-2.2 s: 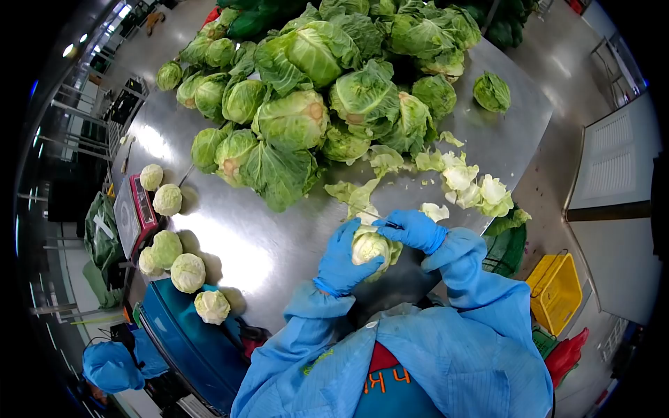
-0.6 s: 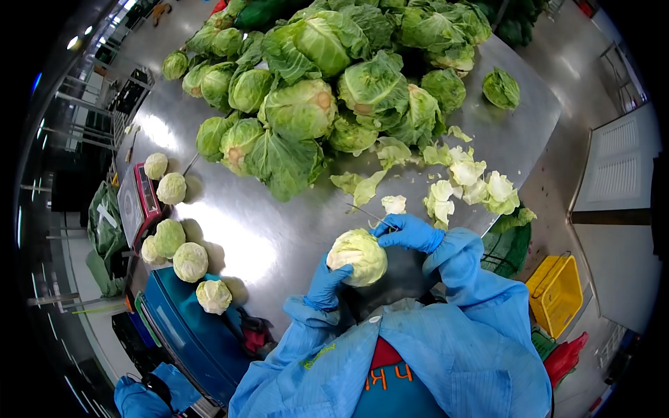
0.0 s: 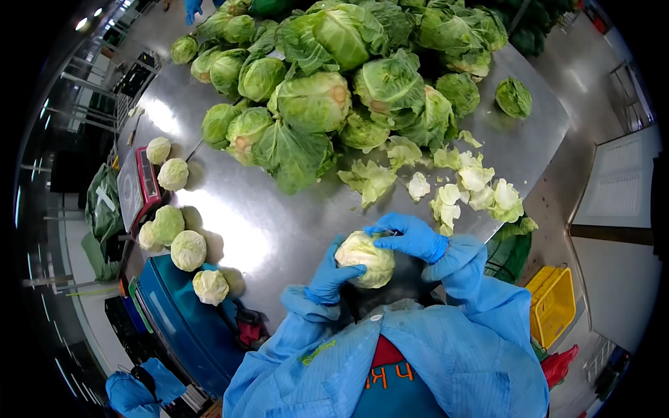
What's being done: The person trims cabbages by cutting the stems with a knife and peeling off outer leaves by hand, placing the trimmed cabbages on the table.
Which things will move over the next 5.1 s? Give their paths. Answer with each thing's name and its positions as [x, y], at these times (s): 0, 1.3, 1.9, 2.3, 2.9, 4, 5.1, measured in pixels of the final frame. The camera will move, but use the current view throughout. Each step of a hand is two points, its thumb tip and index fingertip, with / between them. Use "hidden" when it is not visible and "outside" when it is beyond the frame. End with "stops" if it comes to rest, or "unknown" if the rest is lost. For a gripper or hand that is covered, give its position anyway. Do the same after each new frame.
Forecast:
pale peeled cabbage: [365, 259] [356, 220] [375, 232] [376, 236] [360, 237] [376, 242] [388, 220]
wooden-handled knife: [385, 233] [428, 200] [420, 199] [418, 222] [424, 210] [414, 201] [394, 226]
left hand: [361, 265]/[353, 236] [327, 224]/[365, 208] [378, 237]/[366, 209] [390, 267]/[346, 217] [376, 265]/[340, 219] [388, 267]/[356, 217] [404, 238]/[370, 202]
right hand: [377, 245]/[374, 233] [414, 203]/[407, 191] [409, 197]/[401, 196] [399, 231]/[402, 211] [408, 226]/[410, 211] [400, 210]/[394, 209] [402, 239]/[417, 240]

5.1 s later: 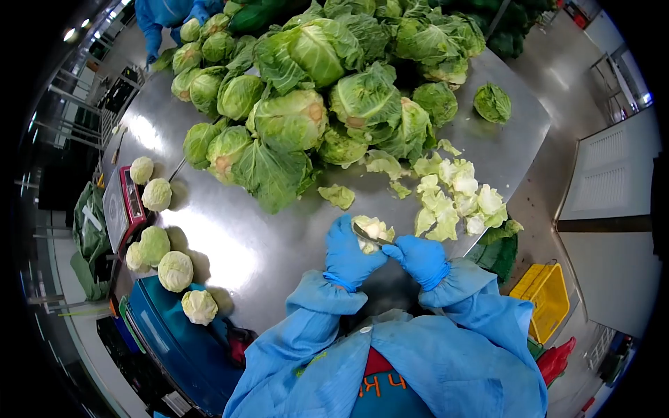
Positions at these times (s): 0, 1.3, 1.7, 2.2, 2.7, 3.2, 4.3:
pale peeled cabbage: [369, 235] [368, 240] [369, 243] [366, 261] [361, 260] [351, 263] [342, 266]
wooden-handled knife: [376, 240] [370, 230] [376, 231] [384, 231] [371, 230] [408, 201] [371, 234]
left hand: [386, 252]/[350, 218] [389, 257]/[347, 220] [389, 261]/[349, 221] [377, 269]/[354, 240] [376, 276]/[344, 232] [367, 284]/[338, 237] [353, 288]/[318, 239]
right hand: [385, 252]/[400, 252] [378, 239]/[394, 246] [379, 233]/[383, 219] [379, 232]/[380, 220] [365, 259]/[362, 241] [399, 206]/[408, 190] [361, 255]/[367, 240]

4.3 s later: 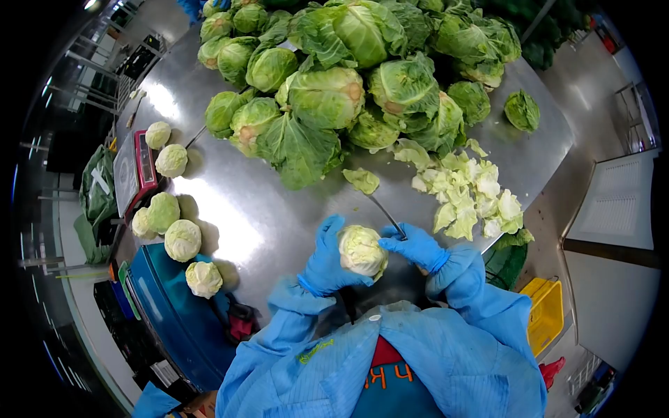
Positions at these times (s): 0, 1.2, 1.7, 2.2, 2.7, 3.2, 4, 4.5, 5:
pale peeled cabbage: [362, 252] hidden [356, 248] [354, 247] [355, 246] [346, 252] [355, 252] stops
wooden-handled knife: [393, 223] [384, 216] [385, 240] [370, 227] [431, 182] [376, 247] [379, 246] [393, 252] [442, 187]
right hand: [382, 243]/[388, 229] [371, 237]/[380, 222] [392, 235]/[381, 223] [369, 253]/[364, 226] [394, 200]/[395, 183] [374, 261]/[364, 238] [379, 263]/[372, 233] [381, 262]/[382, 252] [420, 178]/[424, 171]

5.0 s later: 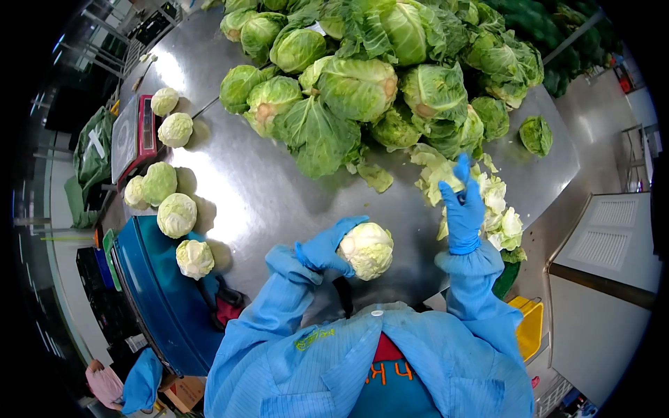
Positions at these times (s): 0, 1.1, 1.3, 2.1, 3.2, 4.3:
pale peeled cabbage: [366, 251] [368, 251] [364, 248] [355, 239] [206, 185] [181, 167]
wooden-handled knife: [460, 196] [438, 215] [424, 228] [457, 231] [381, 221] [420, 215]
left hand: [352, 273]/[367, 221] [357, 277]/[368, 223] [351, 266]/[364, 222] [325, 228]/[362, 214] [216, 186]/[180, 179] [221, 99]/[188, 97]
right hand: [441, 184]/[444, 178] [417, 223]/[415, 213] [403, 235]/[402, 214] [429, 261]/[428, 255] [383, 244]/[380, 225] [412, 209]/[410, 194]

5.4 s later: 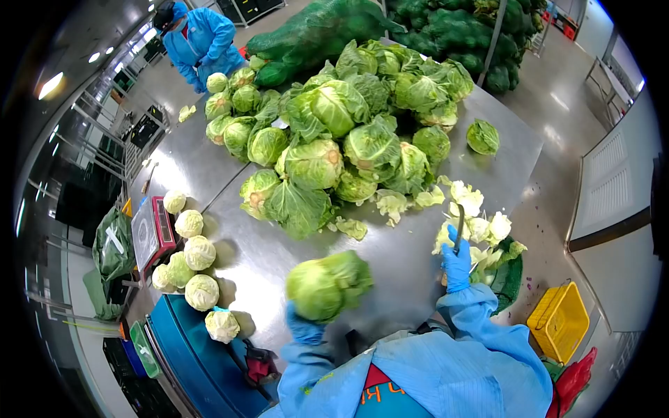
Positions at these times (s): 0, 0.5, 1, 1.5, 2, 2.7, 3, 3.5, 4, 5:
wooden-handled knife: [458, 235] [487, 212] [472, 236] [456, 260] [391, 266] [435, 244] [442, 249] [442, 249] [442, 249] [433, 245]
green leafy cabbage: [321, 288] [374, 273] [372, 275] [363, 282] [359, 290] [360, 286] [355, 287] stops
pile of pale leaf scraps: [476, 226] [466, 221] [487, 244] hidden hidden hidden hidden hidden hidden hidden
dark green cabbage leaf: hidden [406, 280] [406, 280] [406, 280] [400, 245] [449, 240] stops
left hand: [295, 297]/[306, 275] [398, 282]/[376, 231] [489, 280]/[483, 240] [371, 279]/[342, 260] [376, 302]/[347, 269] [366, 308]/[341, 275] [326, 414]/[323, 409] outside outside [368, 311]/[327, 270]
right hand: [447, 246]/[451, 231] [486, 212]/[491, 193] [500, 239]/[499, 225] [452, 276]/[452, 267] [394, 263]/[391, 257] [445, 264]/[442, 231] [466, 344]/[464, 340] [474, 378]/[468, 372] [482, 373]/[478, 375] [437, 258]/[438, 239]

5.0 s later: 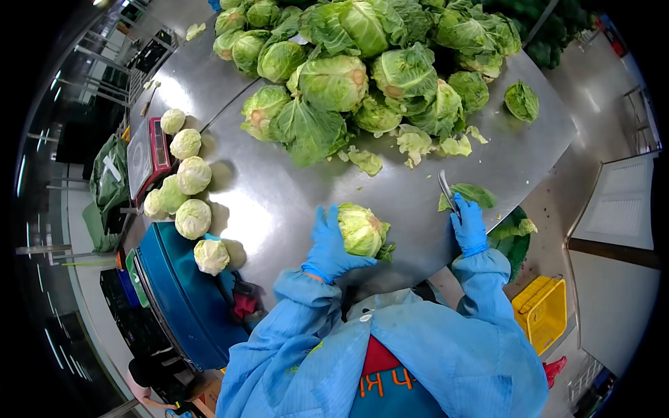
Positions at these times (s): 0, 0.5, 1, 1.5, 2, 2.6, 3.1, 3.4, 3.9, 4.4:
wooden-handled knife: [451, 199] [389, 239] [387, 222] [396, 205] [478, 219] [396, 216] [417, 202] [415, 207] [410, 216] [400, 210]
green leafy cabbage: [358, 232] [362, 225] [365, 223] [326, 243] [333, 243] [385, 228] [389, 234] [361, 234] [392, 217] [396, 214]
dark green cabbage leaf: [469, 195] [469, 195] [469, 195] [469, 195] [499, 195] [510, 207] stops
curved light green cabbage leaf: hidden hidden hidden hidden hidden hidden [396, 201] [468, 230] [489, 252] [489, 252]
left hand: [371, 260]/[333, 207] [377, 247]/[343, 199] [381, 245]/[350, 195] [339, 255]/[303, 227] [347, 266]/[313, 225] [402, 251]/[367, 209] [407, 265]/[372, 218] [366, 255]/[331, 208] [408, 243]/[375, 192] [413, 243]/[383, 192]
right hand: [452, 215]/[458, 194] [392, 249]/[393, 237] [393, 236]/[393, 231] [382, 220]/[385, 204] [474, 207]/[482, 195] [404, 230]/[407, 206] [415, 205]/[416, 199] [486, 222]/[493, 215] [414, 234]/[425, 209] [409, 223]/[417, 197]

